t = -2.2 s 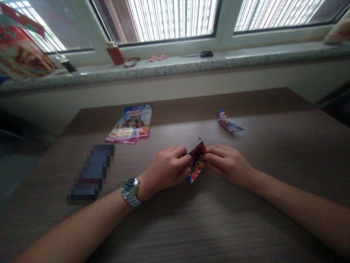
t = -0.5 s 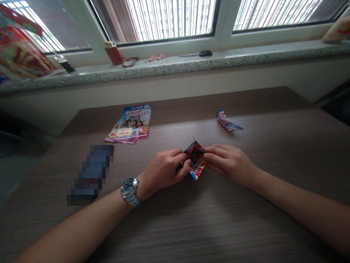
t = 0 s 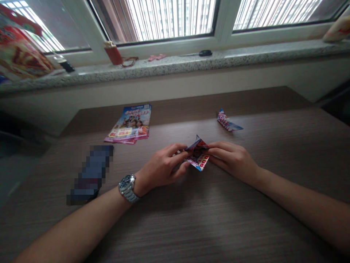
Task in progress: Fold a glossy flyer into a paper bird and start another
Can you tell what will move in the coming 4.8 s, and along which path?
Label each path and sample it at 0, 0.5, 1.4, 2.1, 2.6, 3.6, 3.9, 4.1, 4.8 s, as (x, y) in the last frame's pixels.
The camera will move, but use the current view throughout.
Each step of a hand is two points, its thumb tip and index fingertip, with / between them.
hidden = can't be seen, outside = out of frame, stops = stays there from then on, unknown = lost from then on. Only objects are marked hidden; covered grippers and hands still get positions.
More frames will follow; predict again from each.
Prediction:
left hand: (186, 164)/(192, 155) (184, 158)/(187, 156) (185, 155)/(184, 147) (184, 153)/(185, 148) (187, 158)/(189, 149) (186, 155)/(188, 143) (188, 157)/(190, 151) (186, 155)/(187, 151) (185, 154)/(188, 144)
right hand: (209, 158)/(204, 155) (209, 156)/(203, 154) (207, 152)/(210, 147) (207, 151)/(207, 147) (204, 157)/(200, 147) (207, 154)/(196, 148) (206, 156)/(197, 149) (205, 157)/(199, 145) (208, 151)/(204, 145)

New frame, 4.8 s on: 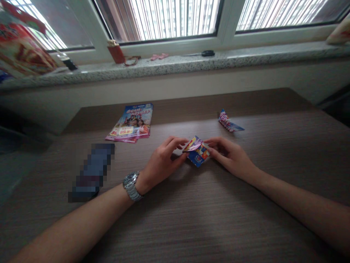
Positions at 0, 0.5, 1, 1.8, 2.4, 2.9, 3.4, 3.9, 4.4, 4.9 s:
partly folded glossy flyer: (197, 151) (201, 155) (198, 160) (202, 165) (203, 174) (202, 173) (198, 163) (194, 154) (195, 152) (195, 150)
left hand: (186, 154)/(189, 144) (192, 162)/(197, 146) (192, 156)/(193, 148) (197, 159)/(196, 159) (202, 162)/(197, 166) (200, 160)/(197, 166) (196, 154)/(192, 159) (190, 147)/(187, 148) (190, 155)/(194, 145) (190, 158)/(194, 153)
right hand: (208, 151)/(205, 145) (212, 148)/(203, 146) (208, 152)/(200, 150) (205, 152)/(207, 159) (201, 156)/(204, 164) (201, 156)/(204, 165) (204, 152)/(200, 149) (202, 158)/(198, 148) (204, 154)/(200, 147) (203, 156)/(198, 147)

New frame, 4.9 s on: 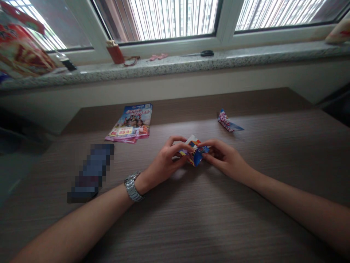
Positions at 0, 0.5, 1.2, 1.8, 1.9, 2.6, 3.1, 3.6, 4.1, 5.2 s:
right hand: (203, 156)/(198, 147) (202, 161)/(195, 154) (199, 167)/(195, 158) (199, 163)/(199, 160) (199, 163)/(199, 160) (198, 162)/(201, 159) (200, 161)/(196, 158) (200, 159)/(201, 149) (201, 158)/(203, 149) (210, 152)/(205, 146)

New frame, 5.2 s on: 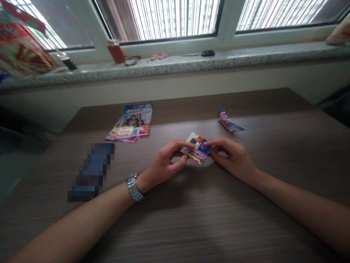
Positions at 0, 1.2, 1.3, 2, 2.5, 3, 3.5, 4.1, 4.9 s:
partly folded glossy flyer: (196, 148) (196, 148) (196, 148) (194, 153) (194, 156) (193, 157) (193, 157) (197, 159) (194, 155)
left hand: (187, 159)/(195, 149) (188, 151)/(189, 145) (188, 152)/(189, 144) (188, 154)/(191, 142) (191, 160)/(193, 144) (191, 159)/(192, 146) (191, 160)/(195, 145) (190, 157)/(190, 154) (189, 156)/(192, 150)
right hand: (211, 152)/(205, 146) (206, 150)/(204, 148) (206, 150)/(203, 149) (205, 152)/(200, 148) (203, 155)/(198, 152) (200, 160)/(196, 150) (200, 160)/(196, 150) (203, 157)/(197, 151) (201, 167)/(193, 164)

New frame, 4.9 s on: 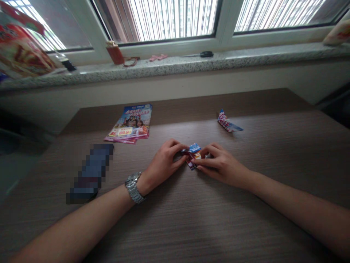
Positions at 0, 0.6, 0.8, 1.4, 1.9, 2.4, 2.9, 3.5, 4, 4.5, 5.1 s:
partly folded glossy flyer: (194, 156) (195, 147) (194, 148) (193, 154) (193, 154) (194, 156) (196, 156) stops
left hand: (188, 156)/(191, 150) (188, 158)/(194, 154) (189, 162)/(197, 156) (193, 165)/(197, 153) (192, 165)/(194, 155) (193, 166)/(194, 159) (193, 166)/(195, 160) (193, 166)/(197, 160) (193, 166)/(198, 161) (193, 165)/(198, 157) (196, 175)/(204, 162)
right hand: (200, 167)/(192, 164) (204, 155)/(197, 150) (204, 156)/(197, 150) (201, 161)/(196, 156) (201, 161)/(192, 153) (199, 163)/(196, 159) (198, 163)/(200, 164) (199, 163)/(198, 162) (200, 162)/(200, 162) (203, 159)/(198, 157) (206, 154)/(199, 151)

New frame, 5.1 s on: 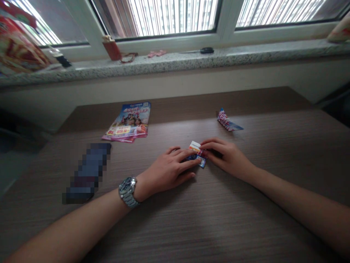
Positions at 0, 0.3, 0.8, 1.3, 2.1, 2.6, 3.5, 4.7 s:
left hand: (195, 175)/(203, 162) (196, 180)/(205, 165) (197, 184)/(206, 165) (196, 184)/(203, 162) (196, 192)/(204, 162) unknown
right hand: (205, 153)/(198, 151) (203, 157)/(194, 146) (204, 159)/(195, 141) (203, 156)/(200, 137) unknown

